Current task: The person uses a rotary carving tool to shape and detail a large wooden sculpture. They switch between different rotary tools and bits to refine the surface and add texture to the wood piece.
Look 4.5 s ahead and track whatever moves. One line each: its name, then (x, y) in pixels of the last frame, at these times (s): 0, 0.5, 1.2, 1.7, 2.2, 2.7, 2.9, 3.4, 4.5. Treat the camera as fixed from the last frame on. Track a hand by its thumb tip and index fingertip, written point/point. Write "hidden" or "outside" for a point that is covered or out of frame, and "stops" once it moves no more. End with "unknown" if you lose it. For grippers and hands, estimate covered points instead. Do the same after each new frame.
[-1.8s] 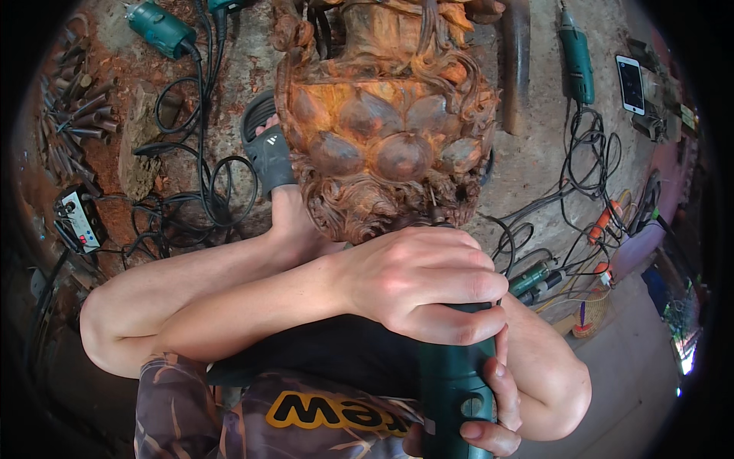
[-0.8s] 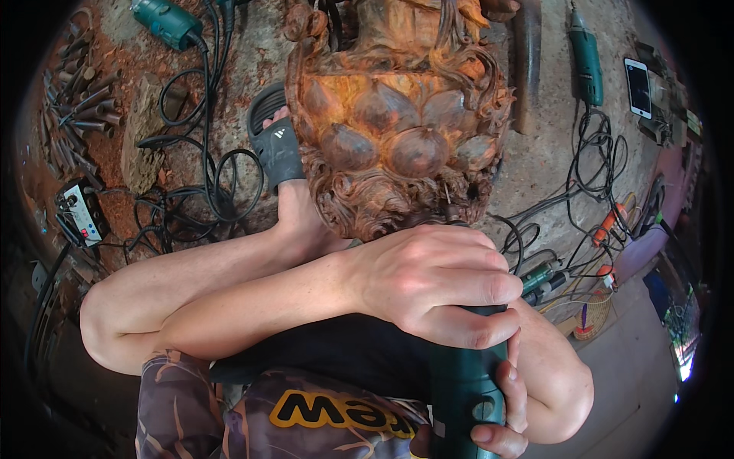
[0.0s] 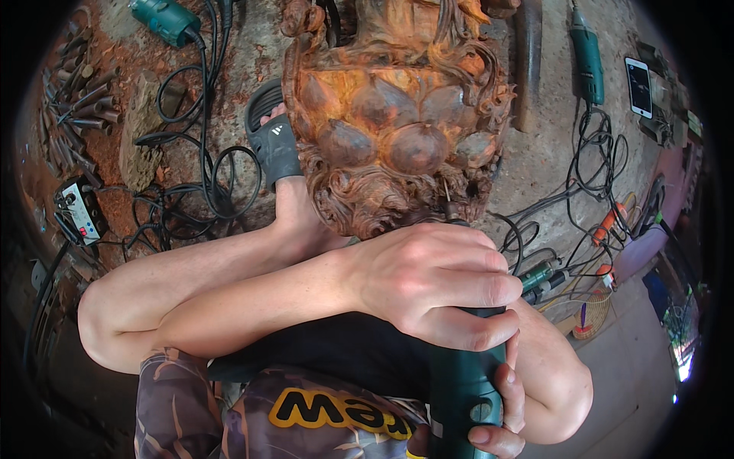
right hand: (454, 427)/(488, 397) (437, 427)/(471, 394) (460, 425)/(505, 383) (457, 421)/(508, 374) (460, 418)/(514, 366) (459, 419)/(517, 360) (458, 418)/(517, 359) (458, 420)/(513, 355) (436, 418)/(510, 391)

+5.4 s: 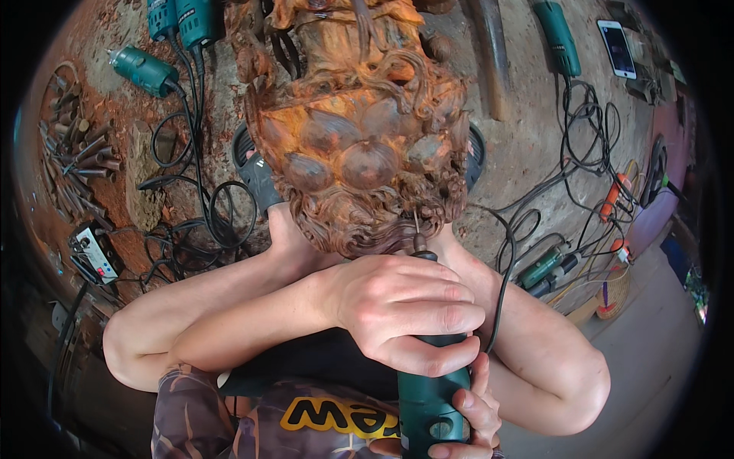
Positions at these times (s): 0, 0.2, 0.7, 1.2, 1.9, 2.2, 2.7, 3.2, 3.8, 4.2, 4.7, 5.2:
green rotary carving tool: (434, 381) (425, 373) (428, 357) (425, 362) (408, 364) (403, 359) (397, 358) (453, 368) (454, 339) (460, 335) (453, 353) (450, 356)
left hand: (462, 332)/(464, 341) (456, 323)/(457, 333) (454, 307)/(462, 312) (453, 316)/(461, 324) (446, 322)/(456, 327) (445, 320)/(453, 321) (445, 328)/(453, 318) (461, 325)/(478, 322) (462, 302)/(482, 293) (461, 301)/(480, 287) (464, 309)/(481, 305) (459, 320)/(477, 306)
right hand: (380, 427)/(429, 442) (381, 421)/(421, 436) (405, 409)/(436, 422) (391, 412)/(422, 427) (370, 412)/(383, 423) (363, 401)/(384, 421) (374, 404)/(377, 423) (409, 423)/(461, 426) (426, 392)/(481, 387) (436, 388)/(492, 379) (413, 404)/(458, 398) (445, 408)/(484, 396)

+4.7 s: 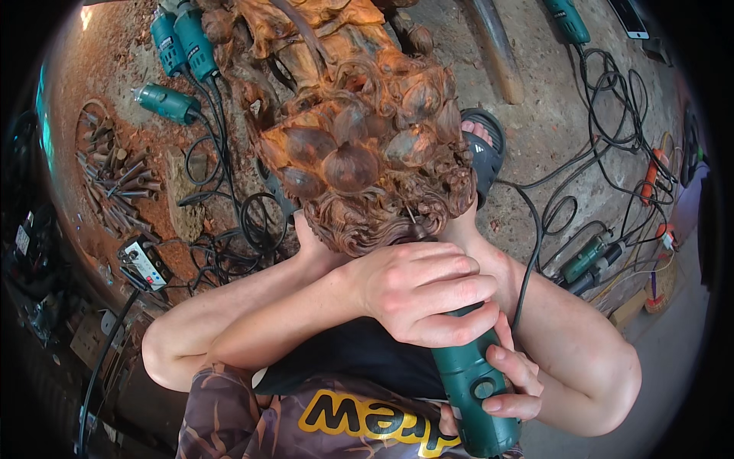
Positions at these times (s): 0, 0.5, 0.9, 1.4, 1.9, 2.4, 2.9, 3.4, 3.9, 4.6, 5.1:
green rotary carving tool: (462, 353) (459, 357) (455, 360) (461, 355) (459, 364) (462, 341) (458, 340) (456, 346) (499, 420) (483, 361) (476, 362)
left hand: (477, 308)/(488, 303) (469, 318)/(482, 305) (468, 322)/(480, 311) (476, 304)/(482, 304) (476, 313)/(484, 314) (476, 293)/(483, 291) (475, 276)/(490, 291) (471, 287)/(483, 299) (508, 383)/(517, 377) (489, 319)/(499, 305) (494, 319)/(502, 309)
right hand: (423, 404)/(464, 401) (457, 411)/(492, 402) (474, 458)/(504, 402) (495, 441)/(525, 387) (491, 433)/(519, 385) (487, 422)/(512, 379) (479, 419)/(507, 380) (473, 417)/(504, 384) (457, 435)/(492, 412) (477, 420)/(522, 401) (469, 417)/(516, 405)

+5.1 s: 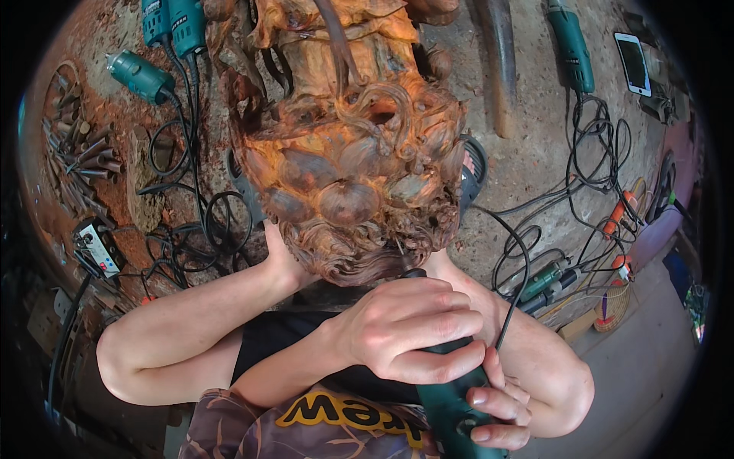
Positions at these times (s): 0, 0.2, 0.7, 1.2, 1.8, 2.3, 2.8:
green rotary carving tool: (450, 389) (445, 393) (470, 408) (429, 374) (436, 363) (449, 400) (614, 328)
left hand: (466, 351)/(478, 347) (464, 355)/(472, 351) (471, 375)/(494, 363) (439, 331)/(457, 339) (439, 327)/(461, 325) (443, 352)/(482, 357) (606, 311)/(656, 320)
right hand: (441, 434)/(486, 427) (441, 432)/(486, 429) (425, 433)/(468, 436) (392, 422)/(434, 417) (410, 409)/(440, 410) (463, 439)/(489, 421) (575, 360)/(631, 301)

